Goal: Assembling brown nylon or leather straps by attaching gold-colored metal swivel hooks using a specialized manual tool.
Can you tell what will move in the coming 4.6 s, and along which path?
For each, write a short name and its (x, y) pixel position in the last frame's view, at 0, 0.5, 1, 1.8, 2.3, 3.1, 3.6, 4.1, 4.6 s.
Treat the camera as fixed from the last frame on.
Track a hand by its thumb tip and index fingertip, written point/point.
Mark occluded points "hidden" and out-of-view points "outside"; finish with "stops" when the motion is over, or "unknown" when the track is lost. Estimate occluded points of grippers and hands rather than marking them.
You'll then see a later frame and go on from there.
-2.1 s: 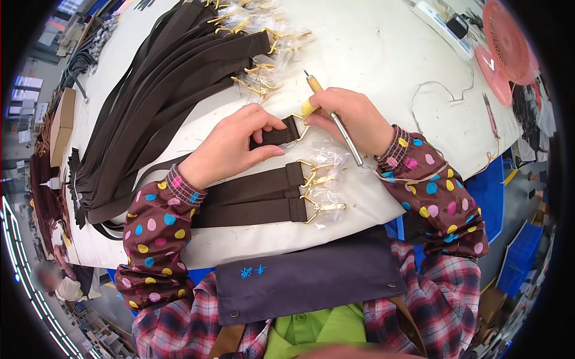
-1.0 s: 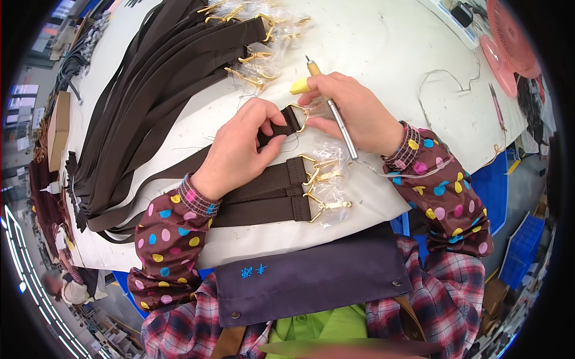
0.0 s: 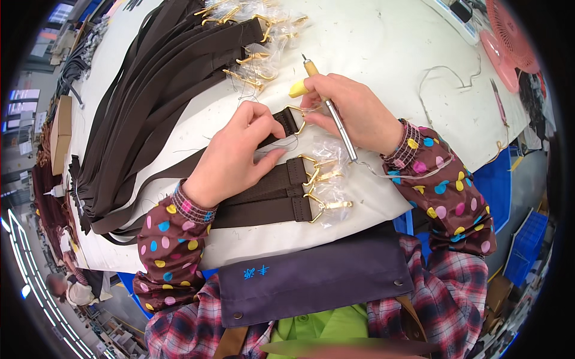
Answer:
corded silver pen-shaped heat tool: (330, 108) (340, 100) (348, 91) (339, 100) (343, 97) (339, 100) (344, 89) (338, 88) (340, 86)
left hand: (280, 147)/(276, 135) (268, 124)/(261, 121) (268, 115)/(263, 117) (270, 111)/(264, 116) (276, 128)/(267, 118) (279, 133)/(272, 125) (272, 114)/(264, 113) (274, 107)/(265, 107) (268, 106)/(261, 98)
right hand: (310, 117)/(305, 91) (309, 105)/(306, 77) (297, 115)/(312, 103) (296, 121)/(314, 112) (300, 120)/(313, 110) (296, 125)/(310, 113) (296, 112)/(311, 100) (293, 107)/(312, 94) (292, 107)/(311, 93)

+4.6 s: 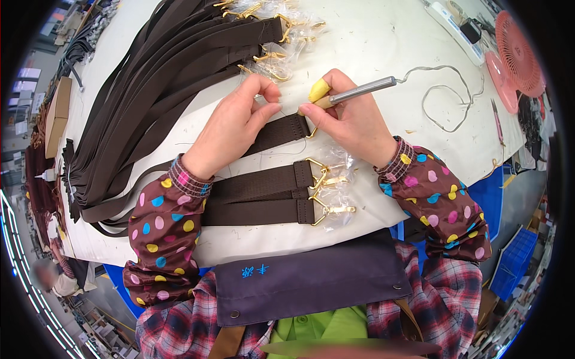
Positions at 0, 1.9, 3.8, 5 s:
corded silver pen-shaped heat tool: (350, 93) (370, 97) (349, 106) (356, 102)
brown strap with gold swivel hook: (282, 131) (288, 125) (293, 122) (298, 127)
left hand: (277, 106)/(271, 97) (272, 145)/(263, 128) unknown
right hand: (302, 109)/(321, 97) (319, 104)/(333, 94) (306, 124)/(319, 111) (312, 120)/(326, 110)

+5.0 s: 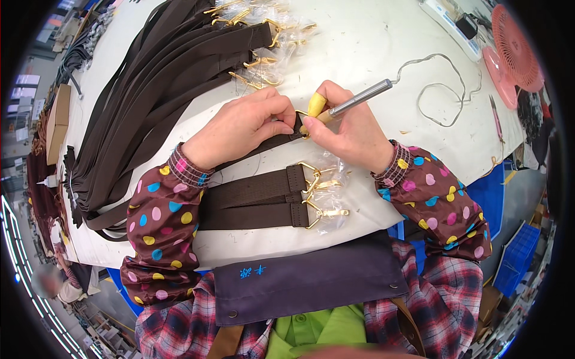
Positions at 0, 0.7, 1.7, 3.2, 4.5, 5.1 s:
corded silver pen-shaped heat tool: (349, 104) (347, 104) (351, 99) (351, 116) (339, 101) (328, 104)
brown strap with gold swivel hook: (291, 131) (285, 140) (286, 140) (282, 164) stops
brown strap with gold swivel hook: (248, 38) (248, 38) (248, 38) (246, 42) (278, 124) (281, 124)
left hand: (286, 130)/(282, 122) (284, 121)/(278, 120) (285, 125)/(280, 116) (232, 47)/(225, 33) (262, 139)/(262, 125) (285, 139)/(275, 123)
right hand: (305, 124)/(319, 113) (302, 119)/(314, 110) (307, 113)/(318, 107) (318, 101)/(313, 102) (324, 103)/(323, 88) (310, 118)/(313, 90)

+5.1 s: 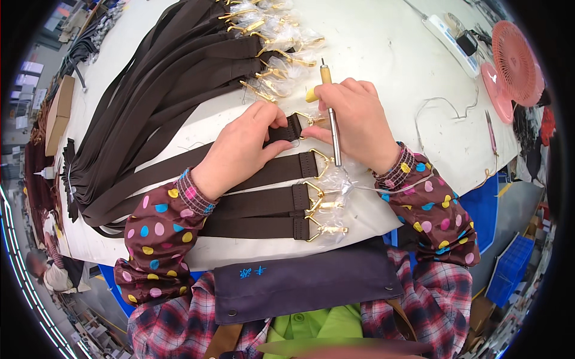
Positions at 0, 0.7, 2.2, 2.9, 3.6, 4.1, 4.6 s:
corded silver pen-shaped heat tool: (332, 113) (346, 99) (342, 104) (342, 106) (341, 103) (340, 93) (339, 94)
left hand: (288, 145)/(280, 129) (282, 138)/(277, 132) (284, 136)/(276, 132) (281, 136)/(274, 130) (279, 129)/(272, 126) (274, 114)/(267, 114) (275, 113)/(267, 114)
right hand: (313, 126)/(319, 99) (305, 112)/(315, 111) (305, 120)/(317, 114) (302, 122)/(314, 115) (301, 119)/(313, 111) (300, 105)/(312, 102) (299, 105)/(313, 101)

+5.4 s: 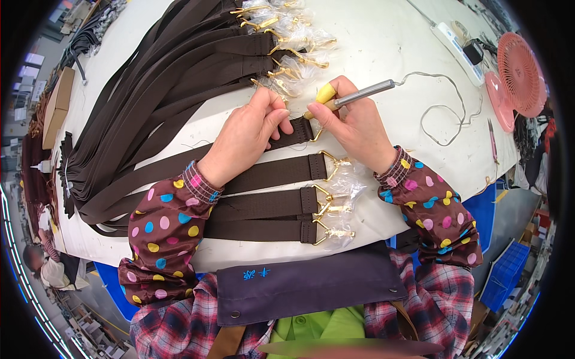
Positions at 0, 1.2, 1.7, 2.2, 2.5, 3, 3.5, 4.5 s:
corded silver pen-shaped heat tool: (349, 99) (347, 99) (346, 99) (345, 100) (346, 100) (347, 121) (350, 121) (354, 111)
left hand: (285, 111)/(277, 113) (286, 121)/(278, 116) (287, 119)/(279, 114) (287, 119)/(279, 114) (285, 117)/(279, 111) (274, 139)/(259, 122) (270, 154)/(274, 138) (289, 134)/(282, 127)
right hand: (309, 107)/(322, 103) (308, 111)/(320, 105) (308, 111)/(321, 106) (307, 112)/(320, 106) (309, 111)/(320, 106) (328, 126)/(326, 105) (329, 126)/(326, 108) (312, 125)/(329, 118)

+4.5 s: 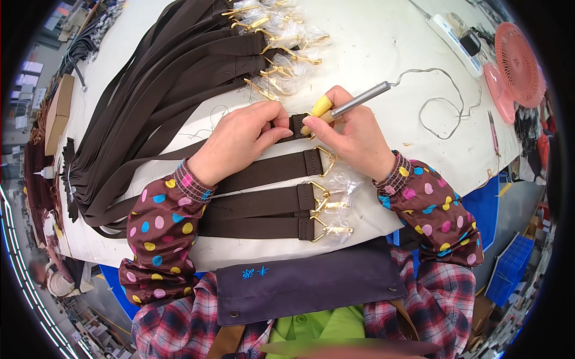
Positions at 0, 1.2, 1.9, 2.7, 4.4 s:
brown strap with gold swivel hook: (295, 127) (298, 131) (296, 132) (289, 138) (291, 138)
left hand: (283, 133)/(276, 126) (293, 131)/(291, 124) (296, 128)/(288, 120) (289, 118)/(284, 114) (292, 121)/(285, 115)

